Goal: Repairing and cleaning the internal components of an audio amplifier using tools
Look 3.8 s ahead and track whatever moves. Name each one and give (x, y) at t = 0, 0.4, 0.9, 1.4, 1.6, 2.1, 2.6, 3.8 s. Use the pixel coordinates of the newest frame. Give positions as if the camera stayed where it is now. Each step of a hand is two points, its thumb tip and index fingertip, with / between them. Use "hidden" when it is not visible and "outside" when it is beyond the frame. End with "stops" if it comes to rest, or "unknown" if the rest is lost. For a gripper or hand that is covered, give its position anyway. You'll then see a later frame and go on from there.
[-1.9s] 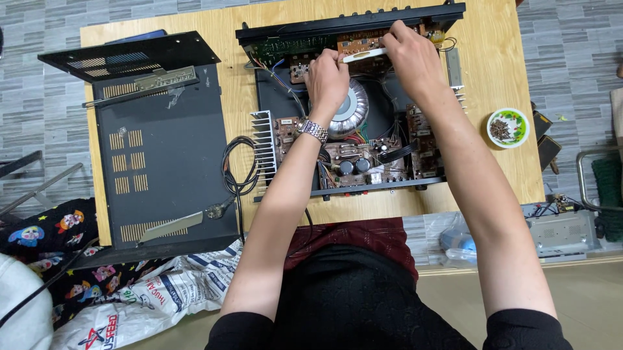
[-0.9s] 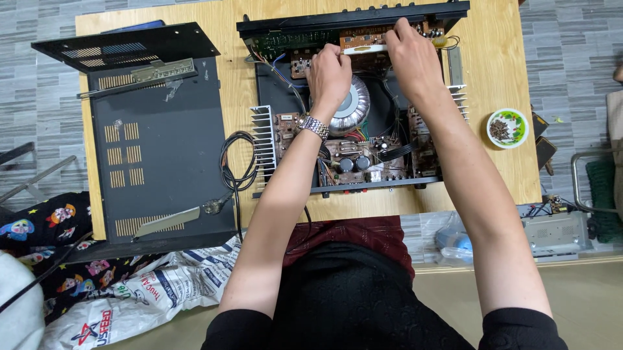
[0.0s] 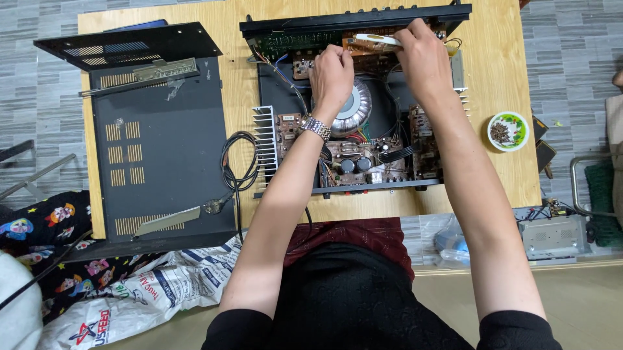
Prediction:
white and yellow toothbrush: (396, 42) (392, 46) (391, 47) (389, 49) (389, 48) (391, 47) (394, 45) (412, 47)

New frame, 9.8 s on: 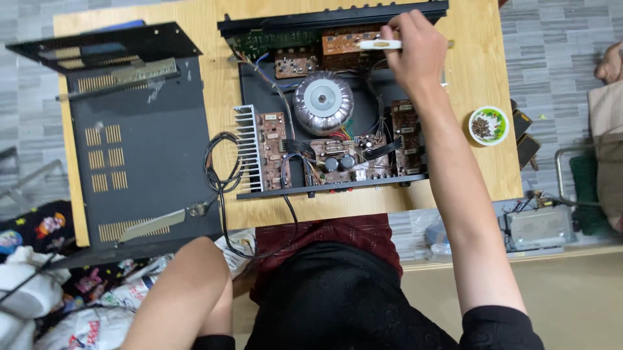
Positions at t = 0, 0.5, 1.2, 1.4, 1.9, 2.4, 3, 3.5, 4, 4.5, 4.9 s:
white and yellow toothbrush: (400, 45) (360, 70) (332, 63) (332, 48) (362, 37) (357, 44) (364, 47) (353, 59) (359, 50) (363, 44) (368, 50)
right hand: (386, 26)/(393, 31) (348, 51)/(358, 53) (327, 69)/(328, 54) (337, 53)/(339, 46) (360, 46)/(369, 58) (358, 48)/(370, 71) (360, 55)/(375, 77) (354, 62)/(368, 83) (357, 54)/(369, 78) (359, 51)/(370, 76) (364, 56)/(373, 80)

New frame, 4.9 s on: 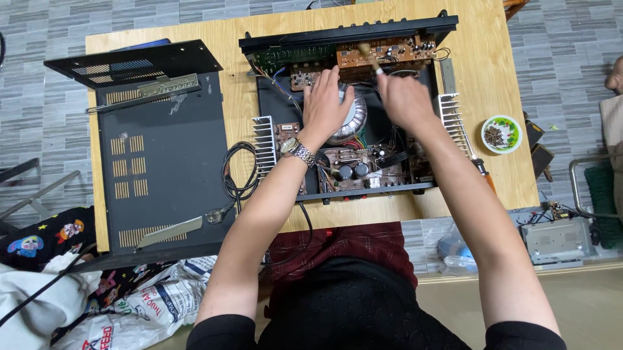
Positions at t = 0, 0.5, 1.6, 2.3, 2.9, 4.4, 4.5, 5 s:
white and yellow toothbrush: (380, 72) (378, 73) (397, 70) (409, 71) (434, 48) (457, 34) (461, 36) (433, 39)
right hand: (376, 78)/(384, 100) (376, 77)/(384, 102) (394, 80)/(403, 76) (406, 71)/(403, 66) (439, 52)/(431, 46) (463, 32)/(467, 34) (470, 33)/(475, 35) (431, 36)/(433, 35)

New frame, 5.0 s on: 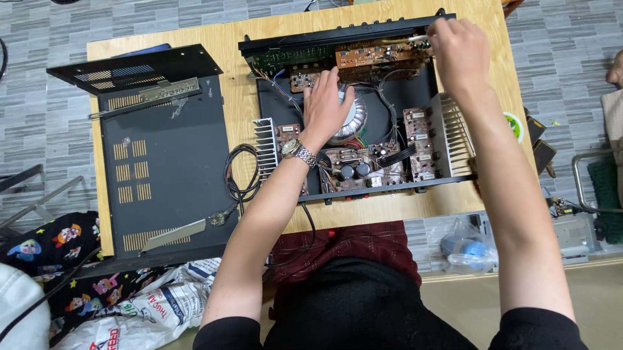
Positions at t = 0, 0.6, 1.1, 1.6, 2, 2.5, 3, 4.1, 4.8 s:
white and yellow toothbrush: (434, 38) (476, 49) (467, 35) (485, 49) (471, 62) (479, 72) (456, 38) (435, 57) (477, 50)
left hand: (350, 87)/(336, 67) (352, 87)/(337, 67) (351, 87)/(337, 68) (351, 87)/(336, 69) (351, 87)/(337, 68) (351, 87)/(337, 68) (351, 86)/(337, 67) (368, 98)/(365, 74) (426, 77)/(447, 46)
right hand: (433, 34)/(434, 34) (486, 49)/(492, 47) (478, 39)/(484, 36) (494, 53)/(496, 54) (476, 62)/(476, 69) (485, 77)/(491, 83) (451, 54)/(454, 48) (444, 78)/(441, 61) (439, 85)/(464, 53)

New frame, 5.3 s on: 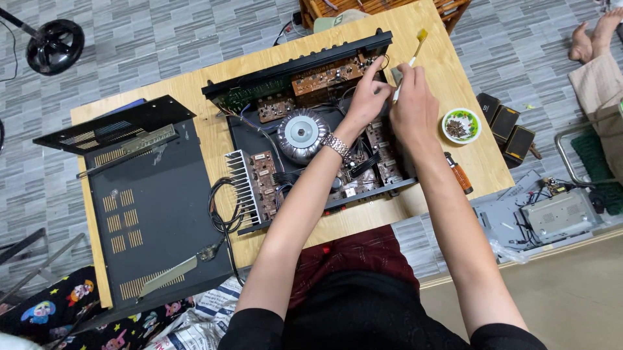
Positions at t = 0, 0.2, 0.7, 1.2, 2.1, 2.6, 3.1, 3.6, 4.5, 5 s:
white and yellow toothbrush: (409, 66) (409, 65) (400, 75) (402, 8) (400, 35) (413, 33) (412, 37) (414, 37) (409, 28) (410, 30)
left hand: (391, 86)/(383, 55) (390, 86)/(383, 56) (393, 80)/(389, 56) (378, 73)/(375, 58) (377, 73)/(364, 61) (375, 73)/(365, 61) (390, 86)/(390, 91) (390, 88)/(389, 86) (386, 87)/(387, 82) (385, 86)/(387, 82)
right hand: (396, 89)/(400, 67) (391, 80)/(399, 69) (396, 75)/(395, 65) (396, 4)/(387, 11) (418, 9)/(400, 32) (433, 10)/(412, 27) (424, 17)/(408, 36) (426, 19)/(409, 38) (413, 14)/(400, 34) (418, 13)/(403, 30)

